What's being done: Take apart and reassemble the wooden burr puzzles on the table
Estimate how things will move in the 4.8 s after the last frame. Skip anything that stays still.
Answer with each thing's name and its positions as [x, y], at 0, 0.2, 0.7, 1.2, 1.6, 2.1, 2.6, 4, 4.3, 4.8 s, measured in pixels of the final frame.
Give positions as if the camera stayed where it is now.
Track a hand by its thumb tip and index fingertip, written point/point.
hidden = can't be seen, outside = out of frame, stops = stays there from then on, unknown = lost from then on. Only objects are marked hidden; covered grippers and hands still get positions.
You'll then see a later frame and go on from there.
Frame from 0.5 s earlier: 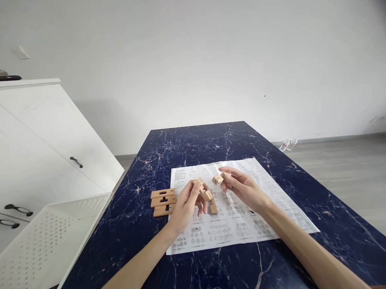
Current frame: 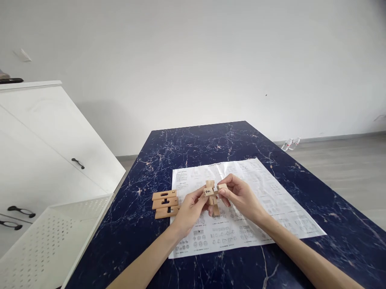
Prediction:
partly assembled wooden burr puzzle: [211, 191] [213, 192] [214, 193] [214, 194] [213, 193] [212, 194] [211, 196] [206, 195] [206, 197] [204, 201]
notched wooden piece marked 5: [215, 189] [215, 190] [215, 189] [215, 192] [213, 190] [212, 191] [210, 193] [207, 192] [208, 192] [206, 195]
left hand: [212, 191]/[219, 192] [215, 193]/[219, 203] [215, 194]/[223, 199] [216, 195]/[223, 199] [220, 199]/[224, 203] [218, 195]/[218, 208] [214, 193]/[213, 209] [211, 191]/[213, 187] [206, 188]/[213, 187] [204, 192]/[208, 194]
right hand: [218, 188]/[220, 190] [218, 189]/[223, 192] [218, 188]/[225, 193] [217, 188]/[226, 195] [216, 187]/[227, 195] [216, 186]/[226, 199] [214, 190]/[224, 200] [215, 189]/[220, 201] [214, 188]/[221, 200] [213, 190]/[218, 202]

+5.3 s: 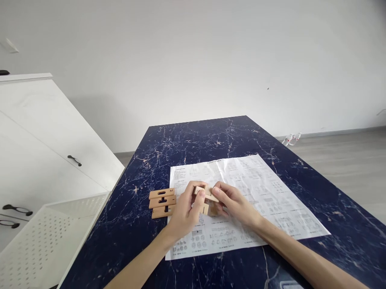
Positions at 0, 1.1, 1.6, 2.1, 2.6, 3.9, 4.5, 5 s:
partly assembled wooden burr puzzle: [204, 201] [193, 182] [201, 185] [209, 191] stops
notched wooden piece marked 5: [206, 194] [192, 178] [200, 180] [207, 185] [205, 186] [207, 186] [206, 186] [206, 189]
notched light wooden piece: [213, 210] [213, 189] [221, 186] [219, 192] [216, 192] [217, 191] [216, 190] [216, 194]
left hand: [204, 191]/[208, 191] [205, 188]/[194, 173] [213, 196]/[198, 172] [219, 202]/[208, 177] [213, 201]/[205, 178] [214, 200]/[207, 179] [213, 199]/[205, 179] [212, 203]/[207, 181]
right hand: [214, 187]/[219, 202] [216, 185]/[210, 179] [221, 178]/[211, 177] [218, 184]/[210, 189] [216, 193]/[205, 189] [217, 191]/[203, 186] [215, 193]/[204, 182] [214, 196]/[203, 187]

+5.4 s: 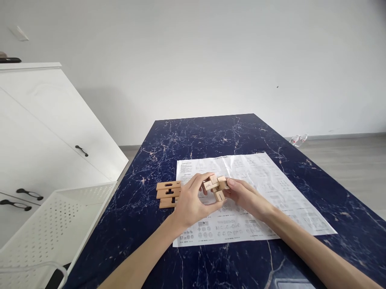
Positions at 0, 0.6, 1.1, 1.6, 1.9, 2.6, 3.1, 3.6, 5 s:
partly assembled wooden burr puzzle: [217, 188] [216, 191] [218, 193] [218, 192] [210, 181] [214, 185] [219, 190] [213, 183] [214, 182]
notched wooden piece marked 5: [215, 182] [215, 186] [216, 187] [215, 187] [209, 177] [213, 181] [218, 185] [211, 177] [212, 177]
notched light wooden piece: [224, 185] [223, 189] [225, 192] [224, 192] [226, 188] [227, 189] [227, 191] [231, 189] [225, 182]
left hand: [223, 200]/[216, 177] [223, 205]/[217, 181] [224, 208]/[220, 181] [224, 207]/[217, 179] [219, 195]/[209, 171] [224, 200]/[212, 173] [223, 204]/[220, 177] [225, 200]/[212, 170] [225, 196]/[211, 169]
right hand: [226, 180]/[211, 185] [224, 186]/[214, 181] [227, 191]/[217, 183] [225, 189]/[215, 181] [230, 184]/[219, 177] [233, 195]/[219, 177] [229, 190]/[214, 183] [227, 187]/[219, 189] [229, 177]/[216, 180]

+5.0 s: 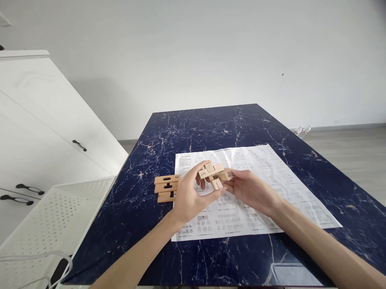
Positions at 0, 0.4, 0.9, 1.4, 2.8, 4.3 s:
notched light wooden piece: [225, 176] [224, 178] [224, 179] [222, 180] [223, 182] [233, 175]
left hand: [224, 190]/[210, 162] [221, 190]/[213, 165] [223, 194]/[217, 170] [222, 194]/[216, 171] [212, 171]/[213, 172] [222, 180]/[216, 168]
right hand: [229, 170]/[216, 174] [227, 176]/[216, 172] [227, 176]/[219, 173] [223, 180]/[218, 171] [226, 173]/[217, 182] [234, 163]/[232, 173]

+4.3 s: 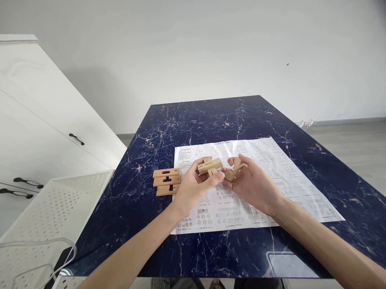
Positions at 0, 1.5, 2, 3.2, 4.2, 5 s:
partly assembled wooden burr puzzle: [210, 168] [220, 186] [221, 189] [217, 185] [217, 184] [214, 180]
notched wooden piece marked 5: [210, 165] [218, 180] [220, 182] [215, 179] [215, 182] [210, 178]
notched light wooden piece: [233, 169] [228, 186] [227, 189] [224, 184] [228, 178] [219, 179]
left hand: [222, 173]/[215, 161] [228, 201]/[226, 173] [230, 207]/[226, 176] [227, 201]/[220, 173] [228, 190]/[225, 174] [229, 198]/[222, 161]
right hand: [235, 155]/[232, 166] [226, 194]/[221, 172] [226, 191]/[220, 177] [223, 179]/[208, 184] [229, 172]/[209, 181] [219, 175]/[228, 188]

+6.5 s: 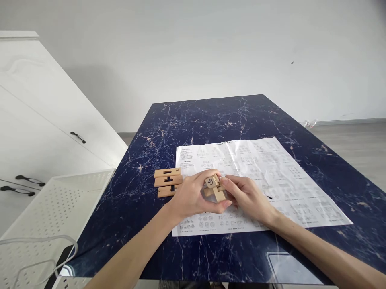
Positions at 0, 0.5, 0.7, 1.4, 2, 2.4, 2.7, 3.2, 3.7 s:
partly assembled wooden burr puzzle: [215, 189] [220, 192] [226, 181] [226, 183] [219, 186] [219, 188] [218, 185] [217, 180] [218, 181]
notched wooden piece marked 5: [212, 181] [216, 188] [227, 177] [229, 178] [218, 179] [219, 181] [216, 181] [212, 170] [213, 170]
notched light wooden piece: [222, 185] [225, 188] hidden hidden hidden hidden hidden [230, 179] [229, 179]
left hand: [229, 205]/[221, 178] [237, 217]/[228, 174] [231, 190]/[221, 189] [232, 189]/[216, 195] [237, 205]/[220, 175] [235, 208]/[221, 177] [231, 203]/[226, 168] [232, 203]/[226, 166] [237, 200]/[228, 175]
right hand: [221, 179]/[231, 197] [224, 183]/[233, 196] [233, 173]/[240, 191] [233, 172]/[236, 191] [225, 176]/[236, 196] [226, 178]/[235, 198] [225, 180]/[234, 195] [230, 175]/[221, 188] [227, 180]/[225, 194]

